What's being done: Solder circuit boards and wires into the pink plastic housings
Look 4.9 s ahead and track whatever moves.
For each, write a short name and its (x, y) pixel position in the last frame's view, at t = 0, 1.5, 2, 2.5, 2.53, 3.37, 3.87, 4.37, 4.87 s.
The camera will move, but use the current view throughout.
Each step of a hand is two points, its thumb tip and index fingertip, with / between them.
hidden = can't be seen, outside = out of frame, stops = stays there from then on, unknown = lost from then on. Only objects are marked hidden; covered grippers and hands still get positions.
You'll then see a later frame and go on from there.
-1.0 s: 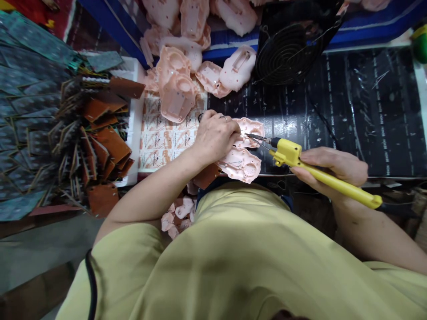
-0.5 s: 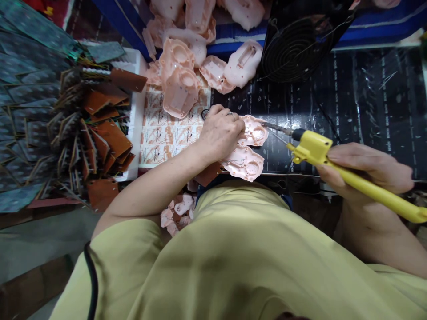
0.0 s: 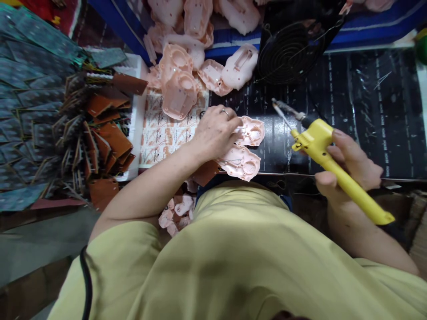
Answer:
yellow soldering gun: (326, 156) (260, 147) (292, 133) (309, 127) (309, 126) (273, 139) (285, 128) (286, 126) (285, 125)
pink plastic housing: (175, 62) (175, 62) (175, 66) (225, 123) (230, 126) (233, 117) stops
pink plastic housing: (179, 94) (179, 94) (188, 85) (225, 131) (234, 136) (238, 153) (235, 156) stops
green and brown circuit board: hidden hidden hidden hidden hidden hidden hidden (99, 57) (233, 142)
right hand: (310, 172)/(330, 135) (242, 177)/(245, 164) (265, 155)/(268, 150) (277, 153)/(284, 144) (276, 153)/(283, 143) (258, 165)/(257, 152) (261, 154)/(266, 141) (263, 150)/(266, 140) (252, 144)/(264, 145)

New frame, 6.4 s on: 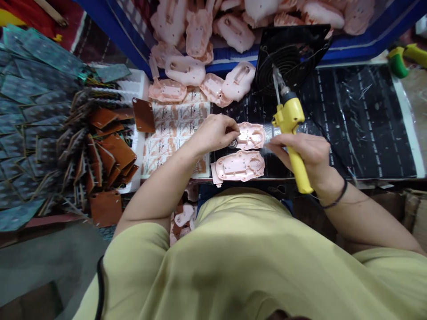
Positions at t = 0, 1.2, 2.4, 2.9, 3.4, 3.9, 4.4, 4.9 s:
yellow soldering gun: (292, 126) (311, 153) (305, 137) (317, 136) (287, 145) (263, 153) (275, 146) (277, 150)
pink plastic housing: (240, 166) (240, 166) (240, 166) (240, 166) (240, 166) (235, 163) (236, 159) (243, 157)
green and brown circuit board: (143, 116) (143, 116) (143, 116) (143, 116) (143, 116) (129, 114) (197, 144) (224, 164)
left hand: (234, 134)/(237, 136) (235, 135)/(236, 138) (235, 132)/(234, 136) (234, 133)/(235, 137) (228, 120)/(224, 112) (131, 96)/(118, 102) (201, 148)/(199, 146) (238, 165)/(231, 159)
right hand: (266, 147)/(267, 142) (295, 159)/(306, 157) (293, 145)/(298, 136) (303, 146)/(315, 132) unknown

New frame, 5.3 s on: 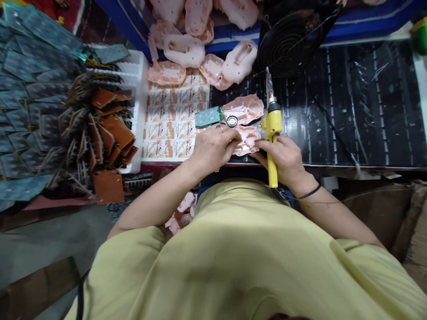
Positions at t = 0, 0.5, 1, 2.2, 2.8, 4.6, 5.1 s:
yellow soldering gun: (272, 133) (330, 152) (302, 154) (319, 149) (319, 151) (318, 163) (324, 156)
left hand: (237, 140)/(238, 142) (231, 139)/(231, 142) (231, 140)/(231, 144) (211, 126)/(210, 127) (223, 133)/(224, 133) (234, 143)/(233, 146) (233, 146)/(230, 147)
right hand: (253, 152)/(254, 146) (311, 182)/(326, 128) (287, 163)/(296, 157) (300, 156)/(327, 127) (305, 153)/(321, 132) (301, 170)/(313, 166) (307, 161)/(329, 140)

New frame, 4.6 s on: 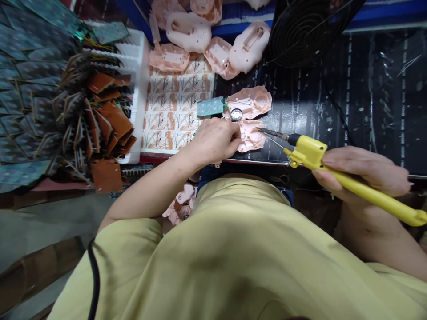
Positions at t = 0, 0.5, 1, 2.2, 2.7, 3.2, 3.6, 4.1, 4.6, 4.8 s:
yellow soldering gun: (327, 165) (333, 158) (372, 161) (353, 119) (299, 103) (318, 112) (299, 123) (293, 124) (297, 123) (281, 121)
pink plastic housing: (221, 58) (221, 58) (221, 58) (206, 87) (211, 129) (227, 111) (231, 112) stops
pink plastic housing: (249, 46) (249, 46) (249, 46) (241, 90) (261, 109) (249, 134) (249, 134) (251, 140) (257, 138) (253, 138)
left hand: (236, 138)/(236, 141) (235, 141)/(233, 142) (257, 150)/(266, 126) (234, 113)/(236, 83) (218, 155)/(226, 121) (232, 124)/(229, 114) (209, 153)/(216, 157) (201, 193)/(202, 187) (197, 206)/(200, 202) (192, 182)/(200, 182)
right hand: (306, 172)/(322, 169) (314, 162)/(342, 141) (361, 169)/(394, 153) (308, 139)/(318, 125) (270, 131)/(266, 124) (273, 140)/(286, 123) (272, 144)/(279, 129) (272, 141)/(273, 130) (273, 142)/(280, 128) (265, 148)/(264, 136)

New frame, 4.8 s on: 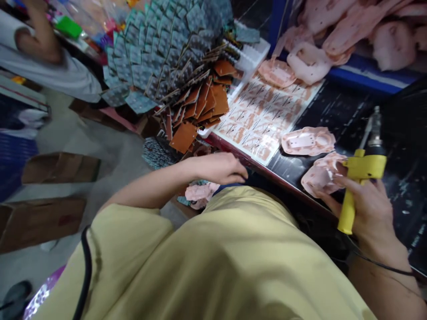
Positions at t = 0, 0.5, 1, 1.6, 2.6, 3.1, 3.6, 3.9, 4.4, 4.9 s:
yellow soldering gun: (360, 174) (369, 175) (362, 169) (390, 158) (416, 177) outside (379, 169) (370, 128) (349, 149) (415, 167)
pink plastic housing: (308, 141) (308, 141) (308, 141) (308, 141) (308, 141) (308, 141) (308, 141) (309, 139) (331, 130) (345, 133)
pink plastic housing: (325, 174) (325, 174) (313, 172) (304, 176) stops
green and brown circuit board: hidden hidden hidden (320, 157) (335, 179) (353, 177) (322, 168) (285, 148) (299, 135) (310, 124)
left hand: (239, 178)/(242, 180) (236, 70)/(232, 62) unknown
right hand: (321, 187)/(333, 177) (317, 189)/(337, 175) (321, 183)/(333, 171) (332, 168)/(341, 162) (341, 182)/(370, 183) (354, 180)/(387, 183) (324, 177)/(339, 175) (328, 151)/(335, 135) (332, 161)/(326, 152) (366, 177)/(368, 169)

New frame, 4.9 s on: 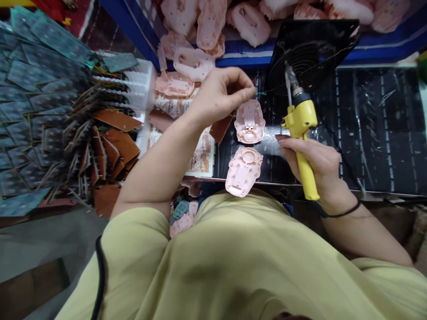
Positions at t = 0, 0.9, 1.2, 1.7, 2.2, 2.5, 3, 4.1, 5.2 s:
yellow soldering gun: (300, 130) (306, 137) (342, 151) (315, 159) (318, 158) (320, 158) (326, 159) (309, 166) (274, 160)
pink plastic housing: (250, 121) (251, 133) (253, 134) stops
left hand: (257, 85)/(249, 90) (236, 125)/(237, 126) (241, 128)/(243, 128) (242, 128)/(241, 130) (242, 128)/(242, 130) (242, 129)/(243, 131) (243, 129)/(242, 130) (243, 136)/(242, 136) (233, 141)/(240, 124)
right hand: (280, 151)/(276, 146) (279, 154)/(281, 150) (324, 166)/(351, 127) (295, 163)/(308, 156) (298, 163)/(312, 159) (302, 163)/(316, 160) (309, 161)/(337, 134) (291, 172)/(304, 171) (262, 177)/(258, 169)

